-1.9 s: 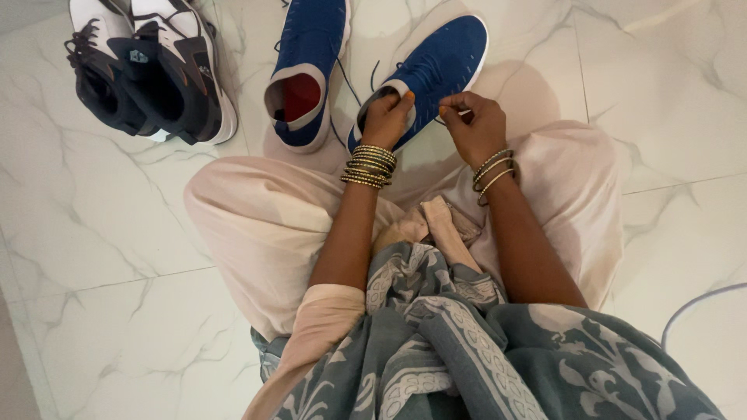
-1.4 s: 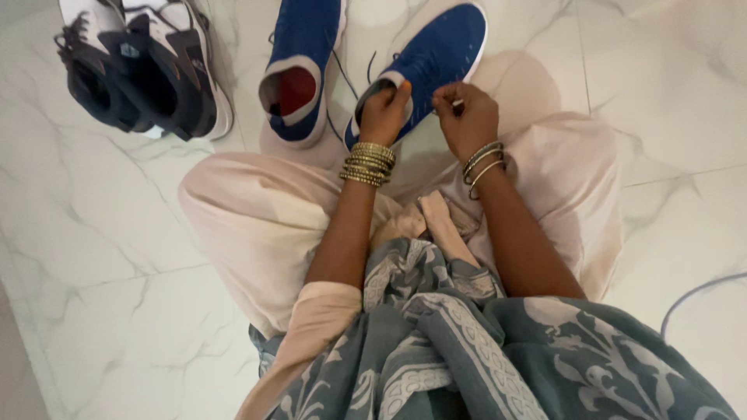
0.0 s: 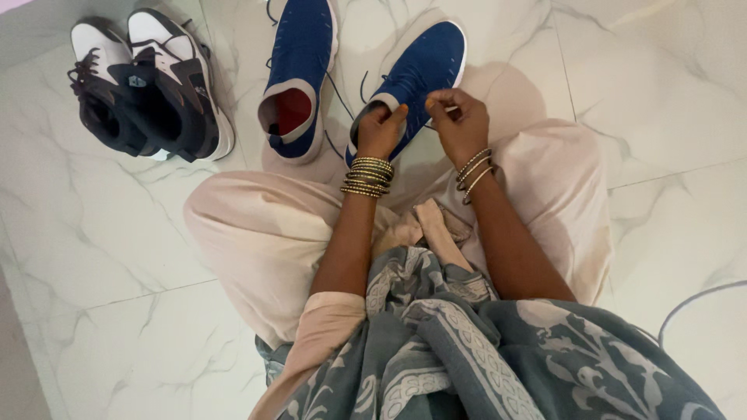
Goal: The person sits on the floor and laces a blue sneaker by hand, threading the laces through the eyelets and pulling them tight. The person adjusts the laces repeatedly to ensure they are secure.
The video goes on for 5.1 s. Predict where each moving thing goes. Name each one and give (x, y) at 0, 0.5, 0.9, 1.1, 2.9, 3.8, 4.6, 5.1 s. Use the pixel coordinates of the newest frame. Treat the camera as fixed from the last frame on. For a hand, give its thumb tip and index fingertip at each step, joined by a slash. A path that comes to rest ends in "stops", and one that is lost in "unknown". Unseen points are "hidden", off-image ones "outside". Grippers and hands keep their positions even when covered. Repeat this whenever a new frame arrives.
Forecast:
left hand: (404, 108)/(402, 114) (402, 101)/(398, 120) (403, 98)/(403, 117) (402, 97)/(404, 116) (396, 90)/(403, 107) (392, 92)/(397, 100) (385, 87)/(394, 90) (385, 89)/(394, 96)
right hand: (431, 101)/(431, 99) (429, 104)/(430, 102) (420, 110)/(421, 109) (417, 112)/(419, 110) unknown

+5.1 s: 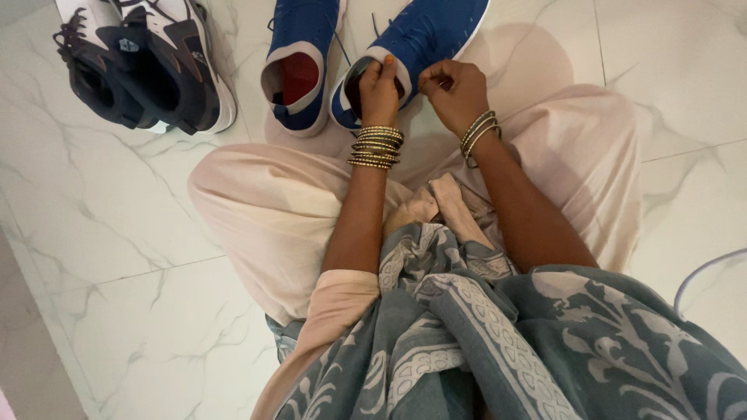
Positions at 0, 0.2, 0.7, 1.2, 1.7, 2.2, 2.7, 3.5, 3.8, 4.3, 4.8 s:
left hand: (390, 58)/(399, 66) (391, 58)/(399, 69) (400, 57)/(404, 79) (407, 69)/(398, 75) (408, 69)/(399, 80) (408, 78)/(400, 77) (412, 79)/(408, 73) (406, 58)/(407, 62) (408, 60)/(409, 69) (408, 65)/(405, 78) (397, 82)/(400, 74)
right hand: (423, 82)/(422, 80) (422, 83)/(421, 82) (417, 77)/(416, 75) (415, 77)/(417, 75) (417, 73)/(418, 70) (417, 84)/(418, 81) (421, 83)/(424, 84) (429, 70)/(434, 67) (425, 70)/(427, 69) (422, 74)/(422, 69) (419, 74)/(417, 73)

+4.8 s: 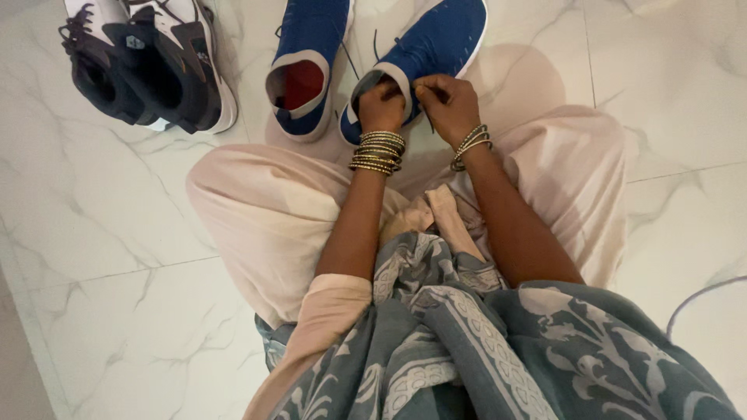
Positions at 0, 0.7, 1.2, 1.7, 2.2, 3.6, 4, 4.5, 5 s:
blue knit sneaker: (418, 61) (419, 67) (429, 83) (434, 80) (452, 82) (466, 72) (451, 51) (454, 58) (462, 56)
dark blue shoelace: (420, 82) (431, 83) (414, 81) (416, 73) (432, 79) (456, 75) (448, 50) (451, 57) (460, 59)
left hand: (395, 94)/(397, 86) (390, 81)/(387, 82) (398, 91)/(398, 91) (394, 97)/(393, 98) (397, 108)/(398, 88) (422, 108)/(426, 76) (421, 93)/(425, 60) (416, 96)/(425, 66) (422, 96)/(425, 79)
right hand: (417, 88)/(415, 87) (447, 65)/(444, 59) (408, 108)/(403, 98) (404, 107)/(404, 99) (411, 116)/(410, 108) (440, 94)/(440, 97) (434, 84)/(434, 88) (430, 86)/(431, 89) (441, 88)/(438, 87)

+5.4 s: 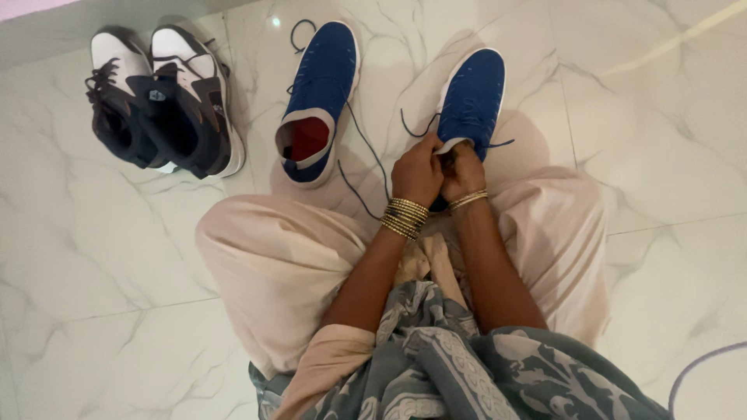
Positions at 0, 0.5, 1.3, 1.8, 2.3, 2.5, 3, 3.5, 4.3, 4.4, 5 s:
blue knit sneaker: (466, 119) (451, 106) (451, 103) (448, 110) (447, 108) (448, 108) (446, 114) stops
dark blue shoelace: (462, 124) (451, 115) (449, 108) stops
left hand: (436, 155)/(438, 145) (433, 153)/(433, 122) (424, 142)/(434, 111) (427, 147)/(436, 118) (426, 149)/(433, 118) (427, 148)/(433, 119) (423, 152)/(428, 118) (424, 157)/(423, 118) (430, 158)/(425, 120) (431, 159)/(426, 120) (433, 154)/(433, 119)
right hand: (452, 146)/(449, 144) (447, 139)/(436, 133) (440, 136)/(436, 139) (444, 135)/(442, 136) (446, 136)/(445, 140) (444, 139)/(443, 141) (434, 139)/(434, 139) (437, 155)/(438, 152) (459, 158)/(457, 152) (451, 161)/(449, 156) (445, 155)/(445, 150)

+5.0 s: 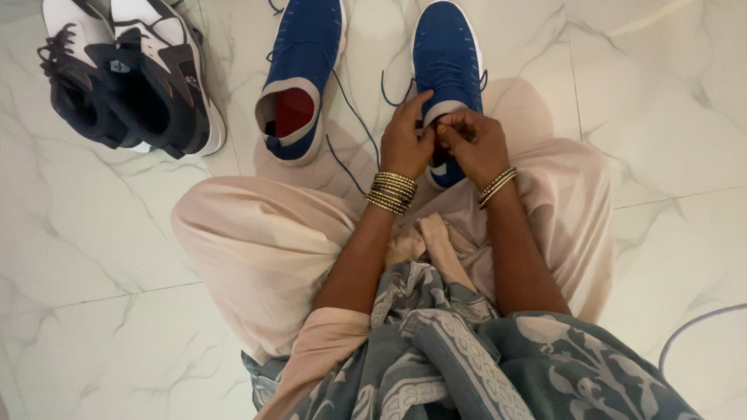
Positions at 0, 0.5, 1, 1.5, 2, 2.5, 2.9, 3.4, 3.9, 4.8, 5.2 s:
blue knit sneaker: (448, 84) (446, 84) (447, 84) (445, 83) (447, 85) (446, 87) (444, 90) (440, 92) (440, 99) stops
dark blue shoelace: (444, 79) (442, 79) (444, 79) (441, 78) (442, 81) (442, 81) (441, 83) (435, 88) (436, 92) (439, 87) (441, 81)
left hand: (430, 127)/(429, 89) (427, 125)/(420, 84) (430, 126)/(423, 91) (417, 122)/(423, 90) (422, 123)/(424, 92) (425, 125)/(425, 92) (422, 129)/(425, 98) (426, 120)/(423, 107) (444, 129)/(440, 122) (452, 123)/(445, 124) (445, 128)/(443, 124)
right hand: (442, 128)/(442, 123) (440, 134)/(441, 127) (442, 130)/(445, 124) (432, 123)/(428, 117) (430, 133)/(425, 122) (435, 130)/(434, 120) (420, 138)/(425, 123) (447, 130)/(451, 118) (456, 135)/(468, 98) (451, 143)/(465, 93) (452, 125)/(464, 90)

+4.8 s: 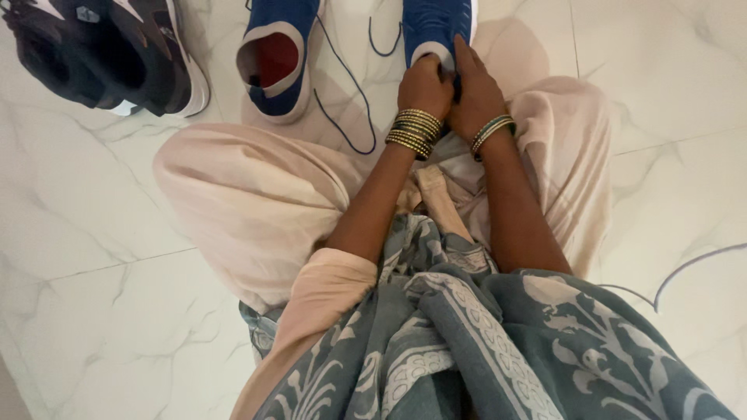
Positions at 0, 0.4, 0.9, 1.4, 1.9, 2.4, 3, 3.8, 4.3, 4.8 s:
blue knit sneaker: (439, 42) (440, 40) (435, 38) (439, 42) (439, 42) (438, 37) (450, 42) (464, 5) outside (418, 2)
dark blue shoelace: (433, 28) (435, 21) (421, 43) (420, 54) (422, 49) (435, 23) (449, 27) (461, 10) outside (414, 4)
left hand: (448, 69)/(440, 70) (440, 75)/(438, 70) (420, 67)/(416, 51) (412, 65)/(414, 58) (420, 58)/(418, 52) (423, 57)/(419, 23) (428, 54)/(430, 33) (439, 44)/(438, 37) (425, 48)/outside (409, 22)/(407, 11)
right hand: (446, 90)/(461, 31) (447, 69)/(460, 27) (436, 78)/(429, 46) (425, 76)/(423, 61) (431, 69)/(430, 59) (442, 69)/(443, 64) (438, 58)/(437, 54) (466, 36)/(448, 35) (440, 28)/(433, 11) (427, 40)/(422, 38)

